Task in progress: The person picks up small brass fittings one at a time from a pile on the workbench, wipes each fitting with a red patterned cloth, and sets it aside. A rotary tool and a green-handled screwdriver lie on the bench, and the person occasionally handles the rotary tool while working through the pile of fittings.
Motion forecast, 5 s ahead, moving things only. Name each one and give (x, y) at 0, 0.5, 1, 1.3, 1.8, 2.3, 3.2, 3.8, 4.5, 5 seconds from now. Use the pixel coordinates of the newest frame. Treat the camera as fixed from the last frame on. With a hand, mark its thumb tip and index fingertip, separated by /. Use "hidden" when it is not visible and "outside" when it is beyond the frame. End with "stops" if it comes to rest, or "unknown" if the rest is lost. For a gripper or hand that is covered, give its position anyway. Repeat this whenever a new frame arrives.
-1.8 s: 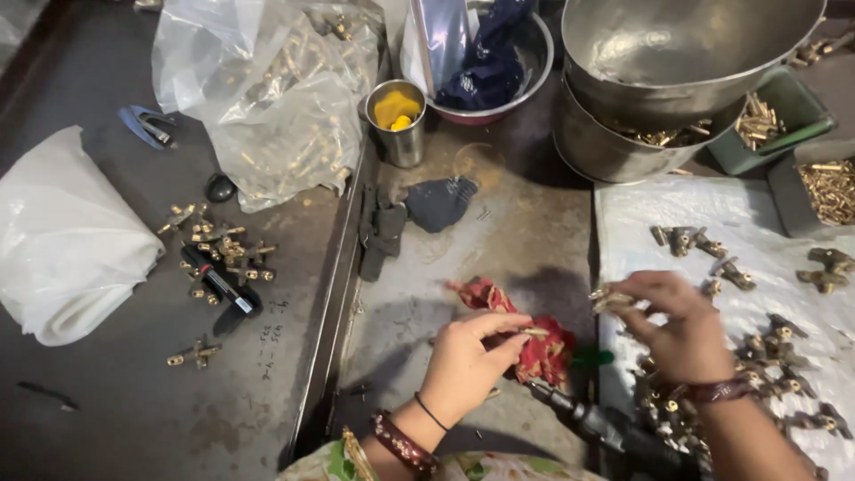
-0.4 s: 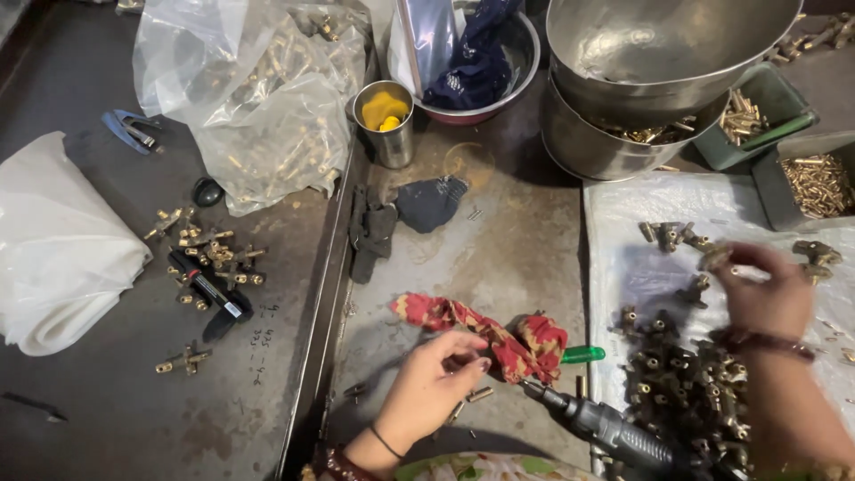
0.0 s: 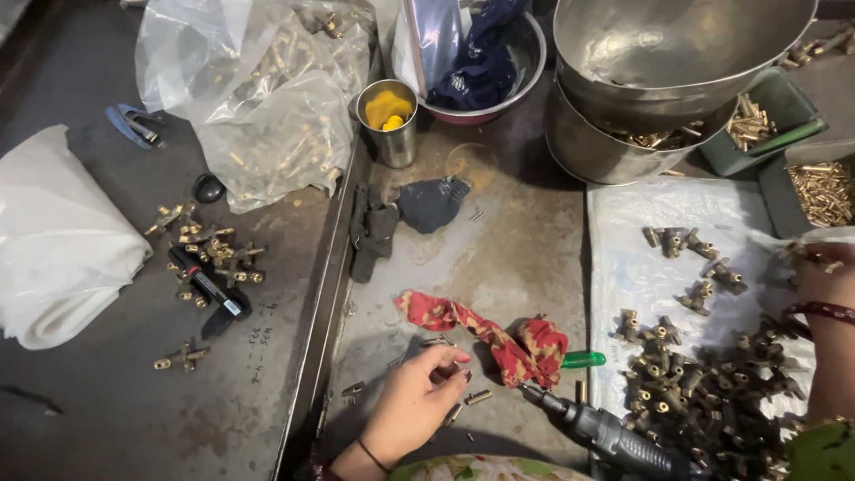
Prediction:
red patterned cloth: (497, 339) (497, 339) (497, 339) (497, 339) (497, 339) (497, 339) (437, 361) (471, 360) (471, 377) (479, 391)
brass valve fitting: (798, 254) (774, 266) stops
brass valve fitting: (673, 242) (667, 237) (620, 288) (493, 369) (382, 400) (433, 408) (474, 390) (472, 391) (471, 392) (476, 388)
left hand: (465, 379)/(466, 362) (471, 380)/(471, 362) (477, 378)/(476, 358) (506, 391)/(501, 336) (392, 381)/(397, 386) (451, 401)/(452, 396) (491, 358)/(498, 362) (467, 348)/(467, 337) (484, 356)/(490, 359) (492, 347)/(500, 354)
right hand: (798, 261)/(806, 258) (686, 237)/(691, 227) (634, 297)/(638, 284) (517, 384)/(514, 366) (467, 424)/(454, 413) (458, 416)/(452, 394) (514, 363)/(508, 345) (555, 328)/(561, 328) (509, 361)/(504, 354) (523, 354)/(521, 343)

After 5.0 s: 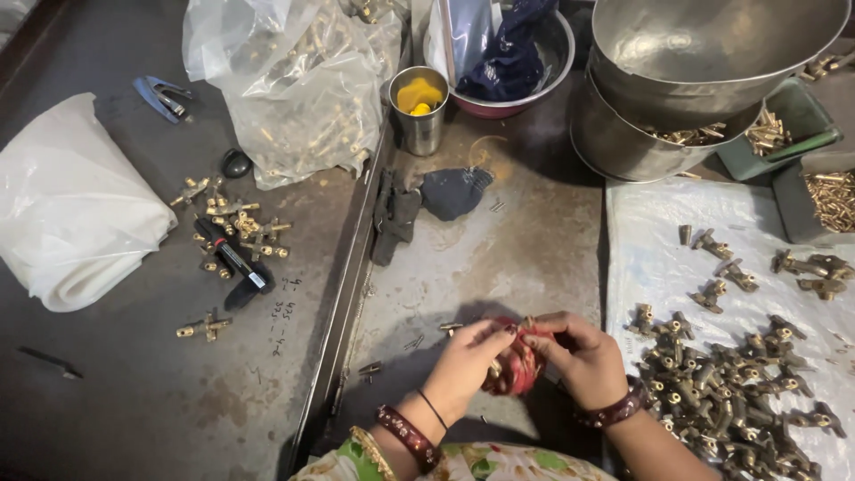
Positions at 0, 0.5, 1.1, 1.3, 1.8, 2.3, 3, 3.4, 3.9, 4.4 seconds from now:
red patterned cloth: (516, 358) (516, 353) (519, 351) (533, 354) (518, 352) (516, 352) (518, 347) (507, 351) (538, 325) (504, 306)
brass valve fitting: (493, 370) hidden hidden hidden hidden hidden hidden hidden hidden (476, 345)
left hand: (508, 333)/(515, 340) (510, 334)/(505, 346) (507, 337)/(511, 360) (520, 344)/(516, 343) (505, 332)/(511, 355) (506, 334)/(513, 353) (512, 339)/(512, 338) (505, 332)/(513, 356) (499, 327)/(511, 310) (503, 334)/(506, 321)
right hand: (537, 343)/(535, 332) (531, 340)/(525, 335) (528, 350)/(527, 339) (534, 338)/(529, 339) (526, 347)/(526, 336) (531, 354)/(529, 339) (530, 341)/(524, 335) (520, 351)/(521, 339) (577, 309)/(570, 306) (532, 342)/(527, 327)

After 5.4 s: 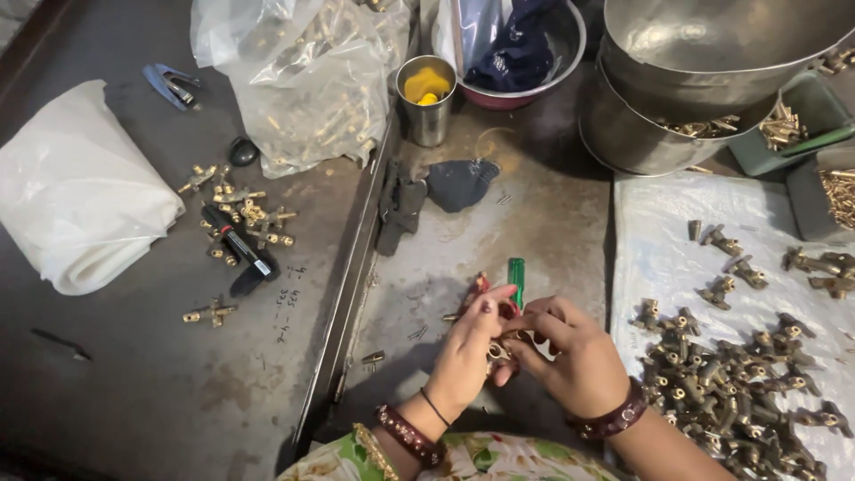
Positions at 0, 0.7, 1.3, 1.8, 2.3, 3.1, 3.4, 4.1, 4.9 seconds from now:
red patterned cloth: (497, 307) (497, 307) (497, 307) (497, 307) (497, 307) (463, 347) (519, 323) (529, 340) (441, 348)
brass valve fitting: (497, 351) (496, 351) (487, 350) (631, 285) hidden hidden hidden hidden hidden
small brass pin: hidden hidden hidden hidden (342, 387) hidden hidden (528, 344) hidden
left hand: (486, 307)/(511, 293) (474, 309)/(497, 271) (458, 297)/(497, 266) (438, 311)/(441, 282) (315, 314)/(324, 295) (390, 354)/(389, 339) (499, 340)/(504, 329) (523, 346)/(523, 343) (513, 360)/(519, 368)
right hand: (515, 349)/(513, 324) (511, 365)/(500, 336) (514, 378)/(508, 344) (651, 308)/(650, 283) unknown

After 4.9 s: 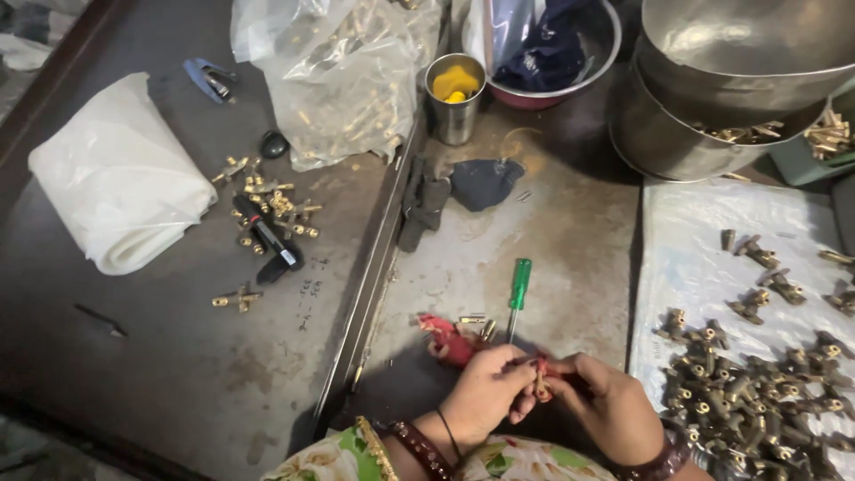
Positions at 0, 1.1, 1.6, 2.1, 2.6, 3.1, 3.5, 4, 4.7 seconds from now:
red patterned cloth: (461, 347) (472, 378) (470, 378) (477, 381) (482, 363) (599, 371) (484, 377) (480, 375) (505, 343)
small brass pin: hidden hidden hidden hidden hidden (546, 365) (558, 372) (563, 366) hidden
left hand: (531, 366)/(537, 374) (544, 361)/(548, 396) (545, 351)/(539, 368) (543, 365)/(534, 384) (538, 357)/(545, 393) (546, 353)/(529, 370) (548, 346)/(543, 380) (560, 349)/(551, 353) (547, 329)/(548, 357)
right hand: (553, 387)/(554, 369) (562, 390)/(562, 373) (567, 372)/(565, 367) (556, 384)/(552, 386) (561, 390)/(562, 377) (600, 353)/(593, 355) (552, 382)/(556, 372) (573, 361)/(563, 358) (551, 365)/(561, 358)

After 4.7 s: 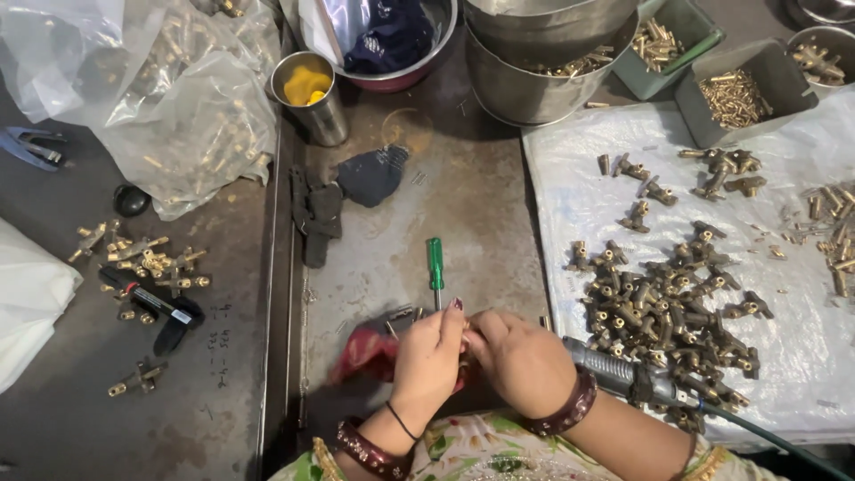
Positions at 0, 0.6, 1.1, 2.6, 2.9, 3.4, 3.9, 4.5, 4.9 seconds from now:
red patterned cloth: (374, 353) (480, 320) (384, 305) (362, 379) (360, 373) (435, 296) (372, 329) (364, 337) (375, 334)
small brass pin: hidden hidden hidden hidden (477, 315) (483, 307) (475, 304) (465, 302) (425, 300)
left hand: (456, 305)/(468, 330) (453, 304)/(462, 309) (468, 319)/(477, 309) (460, 321)/(461, 334) (466, 316)/(464, 323) (468, 318)/(478, 303) (476, 322)/(485, 314) (458, 315)/(464, 302) (420, 311)/(423, 298)
right hand: (468, 338)/(477, 328) (522, 292)/(506, 290) (510, 315)/(500, 299) (483, 321)/(483, 325) (507, 295)/(502, 301) (546, 277)/(517, 263) (498, 321)/(482, 299) (489, 299)/(483, 279) (677, 166)/(683, 154)

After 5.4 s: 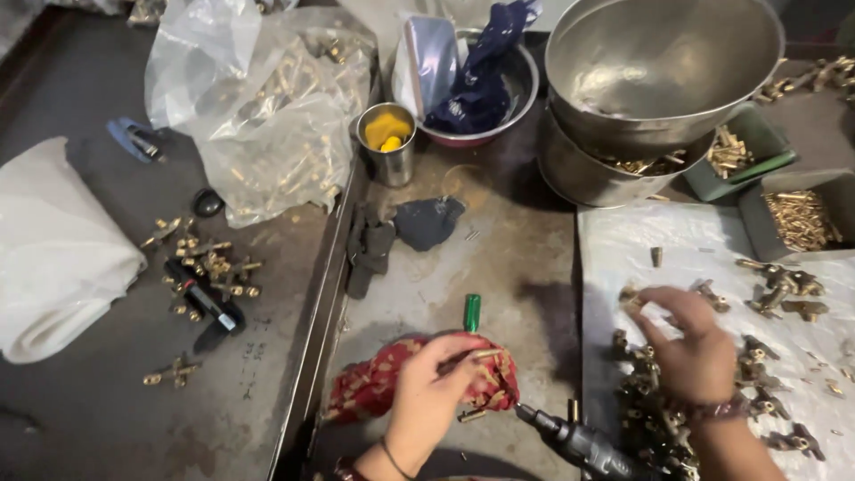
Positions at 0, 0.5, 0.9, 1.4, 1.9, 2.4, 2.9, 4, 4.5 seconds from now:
red patterned cloth: (394, 377) (394, 377) (394, 377) (394, 377) (394, 377) (394, 377) (330, 361) (335, 368) (338, 367)
brass valve fitting: (632, 299) (567, 391) (556, 397) (551, 399) (549, 390) (665, 315) hidden hidden hidden
small brass pin: (486, 353) (538, 384) hidden hidden hidden hidden hidden hidden hidden
left hand: (471, 362)/(475, 348) (534, 391)/(529, 376) (550, 439)/(529, 364) (528, 394)/(531, 379) (523, 383)/(534, 373) (508, 387)/(519, 362) (407, 361)/(395, 329) stops
right hand: (632, 312)/(644, 294) (562, 393)/(562, 369) (550, 402)/(551, 378) (546, 406)/(547, 382) (540, 393)/(532, 372) (666, 318)/(661, 306) (728, 290)/(741, 276) (640, 296)/(625, 284) (659, 301)/(637, 289)

